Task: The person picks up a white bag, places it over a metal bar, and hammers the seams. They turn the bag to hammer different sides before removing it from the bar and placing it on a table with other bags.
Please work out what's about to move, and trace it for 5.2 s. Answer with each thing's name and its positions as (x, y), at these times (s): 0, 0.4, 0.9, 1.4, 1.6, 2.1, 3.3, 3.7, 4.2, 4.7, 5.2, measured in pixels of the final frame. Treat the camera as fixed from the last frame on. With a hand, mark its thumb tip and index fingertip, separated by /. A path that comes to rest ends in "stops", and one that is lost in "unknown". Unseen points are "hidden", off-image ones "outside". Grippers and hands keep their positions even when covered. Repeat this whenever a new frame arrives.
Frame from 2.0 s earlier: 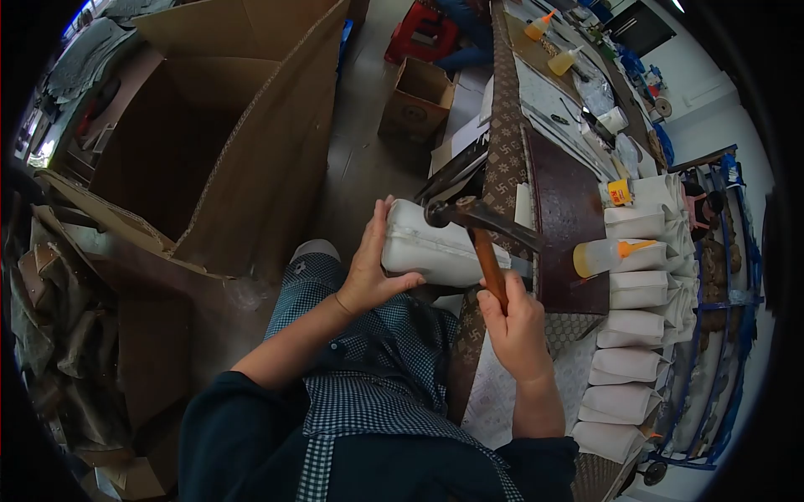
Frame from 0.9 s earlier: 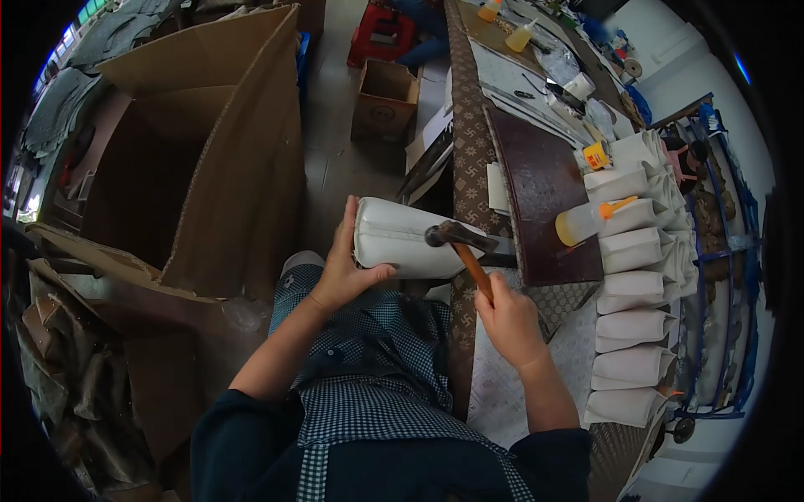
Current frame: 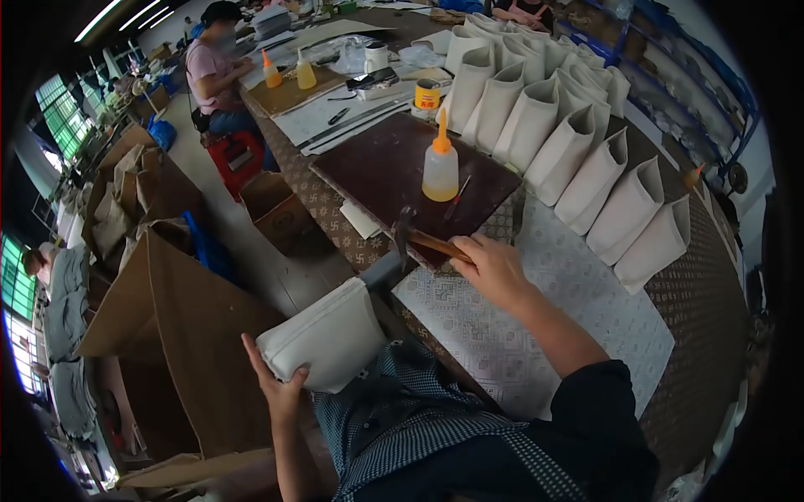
white fabric bag: (324, 336) (271, 393) (417, 403) (736, 209) (726, 225) (726, 225) hidden hidden hidden hidden hidden
white fabric bag: (653, 245) (653, 245) (653, 245) (653, 245) (653, 245) (651, 266) (292, 340) (338, 315) (338, 316) (342, 321) (345, 319)
wooden-handled hammer: (431, 242) (454, 234) stops
left hand: (307, 370)/(244, 334) (241, 409)/(154, 373) (279, 365)/(177, 303) (352, 370)/(279, 301) (366, 366)/(297, 297) (375, 363)/(310, 293) (274, 386)/(223, 347) (309, 352)/(266, 318) (300, 339)/(281, 325) (310, 339)/(293, 321) (314, 327)/(297, 315)
right hand: (455, 262)/(456, 242) (422, 308)/(415, 245) (435, 368)/(415, 356) (738, 263)/(736, 268) (694, 264)/(708, 241) (687, 245)/(693, 241) (326, 310)/(334, 310) (374, 295)/(384, 295) stops

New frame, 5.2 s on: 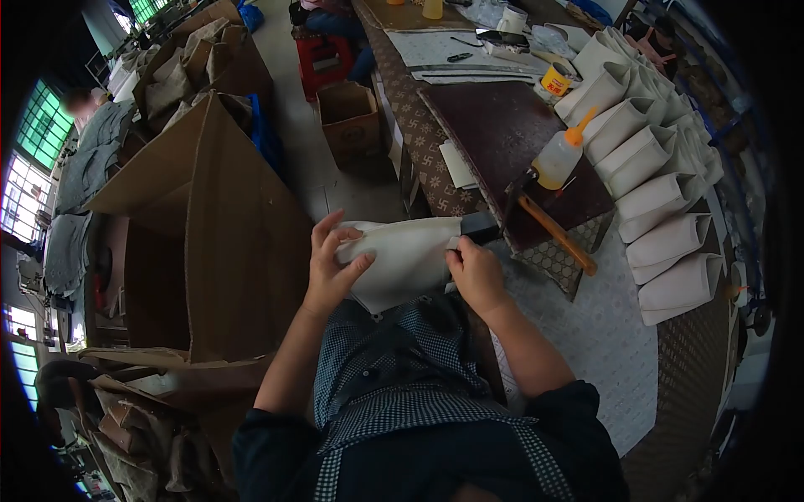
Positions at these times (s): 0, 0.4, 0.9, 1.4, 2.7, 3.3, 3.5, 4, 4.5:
small red-handled awl: (563, 190) (563, 190) (558, 191) (551, 195) hidden (375, 227) (417, 220) (499, 217) hidden
left hand: (375, 259)/(359, 239) (370, 270)/(357, 250) (371, 268)/(355, 247) (372, 267)/(353, 246) (370, 268)/(364, 244) (371, 268)/(369, 244) (375, 265)/(380, 241) (408, 254)/(422, 230) (429, 255)/(453, 221)
right hand: (447, 252)/(458, 253) (517, 261)/(522, 257) (556, 212)/(551, 202) (565, 164)/(558, 152) (457, 125)/(460, 165) (372, 165)/(379, 198) (427, 156)/(429, 190) (516, 162)/(507, 192) (561, 202)/(570, 204)

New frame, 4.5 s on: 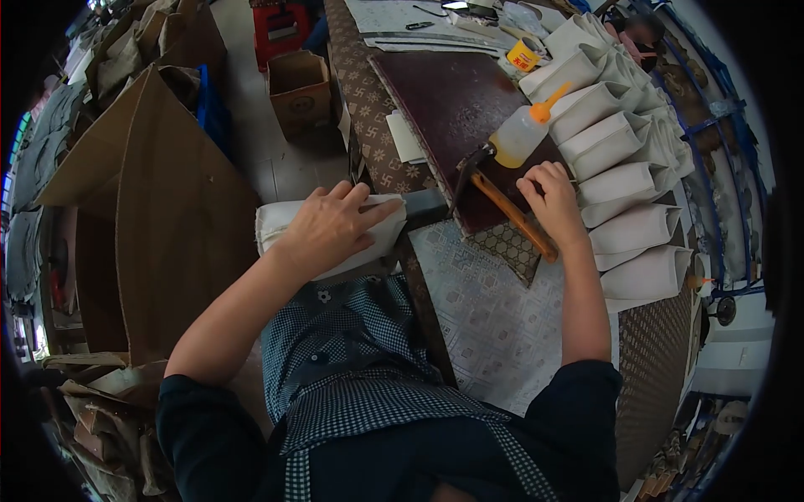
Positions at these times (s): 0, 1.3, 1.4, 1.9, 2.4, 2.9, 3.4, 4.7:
white fabric bag: (345, 233) (315, 234) (313, 232) (312, 231) (322, 230) (326, 234) (329, 230) (323, 236)
wooden-handled hammer: (504, 206) (437, 208) (437, 202) (418, 211) (420, 193) (398, 206) (389, 194) (355, 197)
left hand: (369, 238)/(397, 200) (371, 231)/(370, 207) (371, 230)/(370, 207) (372, 232)/(366, 209) (357, 237)/(348, 212) (341, 243)/(331, 219) (338, 242)/(324, 217) (315, 249)/(291, 228)
right hand: (520, 183)/(531, 185) (447, 238)/(453, 237) (448, 231)/(456, 232) (433, 235)/(446, 238) (425, 230)/(441, 234) (410, 233)/(428, 236) (402, 230)/(418, 234) (370, 232)/(391, 234)

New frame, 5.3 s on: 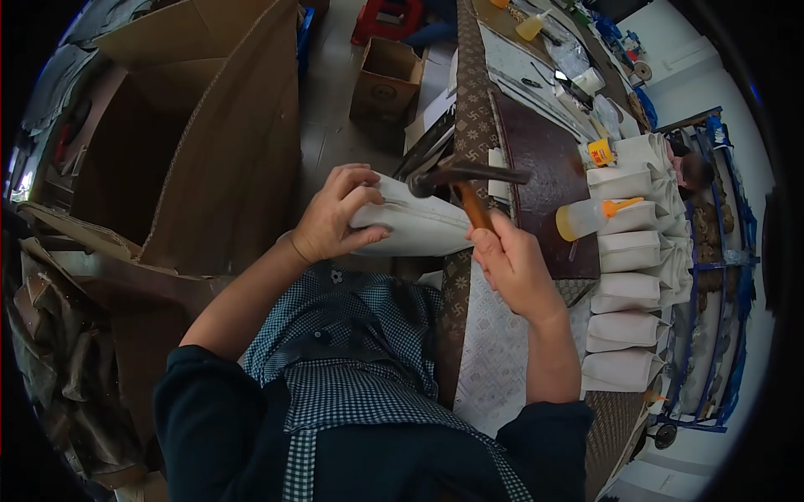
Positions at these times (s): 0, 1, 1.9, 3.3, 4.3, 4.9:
white fabric bag: (410, 220) (397, 222) (401, 222) (391, 247) (384, 246) (395, 248)
wooden-handled hammer: (469, 200) (433, 202) (383, 207) (557, 289) stops
left hand: (388, 238)/(377, 202) (383, 247)/(366, 175) (383, 253)/(345, 171) (345, 191)/(318, 157) (322, 231)/(307, 155) (327, 233)/(310, 160)
right hand: (477, 232)/(484, 244) (444, 231)/(455, 241) (403, 234)/(414, 226) (530, 297)/(533, 281) (486, 246)/(462, 240) (480, 238)/(455, 255)

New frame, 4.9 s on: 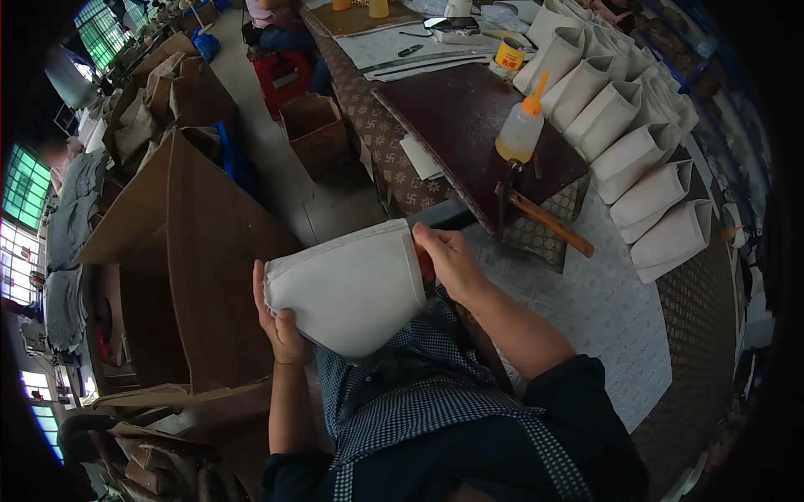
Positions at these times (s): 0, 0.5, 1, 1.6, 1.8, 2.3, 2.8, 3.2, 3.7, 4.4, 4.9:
white fabric bag: (347, 287) (349, 276) (366, 272) (367, 259) (370, 261) (371, 258) (375, 255) (370, 257) (362, 257) (342, 266) (359, 255)
small red-handled awl: (538, 167) (538, 167) (538, 167) (538, 167) (538, 167) (538, 167) (538, 167) (530, 163) (517, 156) (290, 263) (417, 210)
left hand: (282, 312)/(258, 263) (284, 249)/(312, 256) (315, 276)/(288, 238) (323, 278)/(308, 263) (333, 282)/(317, 266) (332, 279)/(323, 266) (328, 277)/(321, 267) (333, 281)/(322, 268) (332, 280)/(321, 267) (331, 281)/(317, 268) (334, 275)/(334, 260)
right hand: (415, 231)/(406, 259) (425, 289)/(415, 255) (418, 244)/(427, 248) (422, 246)/(431, 249) (429, 247)/(438, 250) (424, 251)/(430, 239) (554, 177)/(542, 159) (551, 183)/(550, 177) (529, 153)/(520, 139) (265, 202)/(277, 233) (405, 139)/(409, 175)

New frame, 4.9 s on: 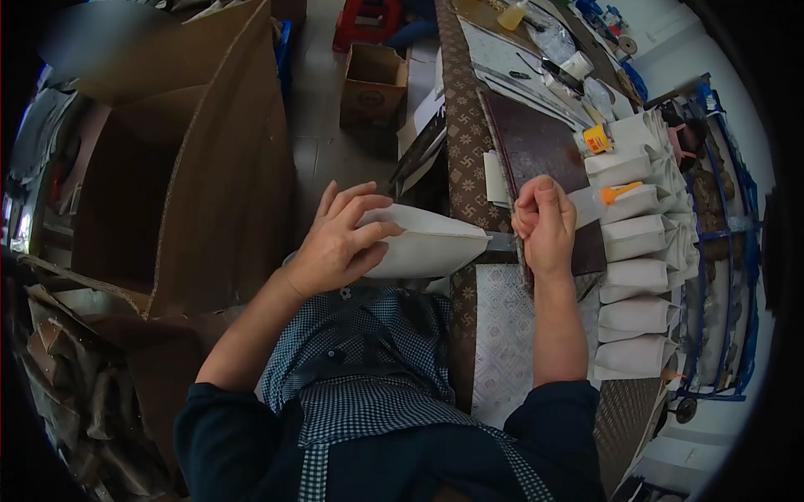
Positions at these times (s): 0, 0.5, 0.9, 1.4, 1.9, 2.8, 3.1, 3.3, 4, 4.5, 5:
white fabric bag: (418, 243) (425, 246) (410, 250) (438, 248) (427, 245) (414, 244) (413, 244) (412, 245) (415, 246) stops
wooden-handled hammer: (565, 287) (565, 287) (565, 287) (565, 287) (565, 287) (550, 259) (550, 262) (515, 263) (525, 261) (490, 261) (493, 254)
small red-handled awl: (507, 238) (483, 234) (432, 230) (508, 239) (589, 270) hidden hidden hidden hidden hidden hidden
left hand: (379, 248)/(390, 235) (391, 243)/(402, 234) (390, 245)/(401, 233) (408, 247)/(435, 234) (447, 252)/(475, 239) (455, 257)/(479, 239) (459, 255)/(467, 237) (458, 252)/(462, 237) (434, 254)/(446, 236) (417, 254)/(432, 236) (407, 252)/(415, 232)
right hand: (546, 178)/(522, 206) (548, 178)/(512, 203) (473, 165)/(439, 199) (546, 191)/(520, 214) (574, 260)/(575, 260) (538, 301)/(543, 289) (537, 303)/(543, 292) (518, 297)/(525, 289) (510, 299)/(521, 290) (494, 299)/(503, 290) (495, 294)/(503, 286)

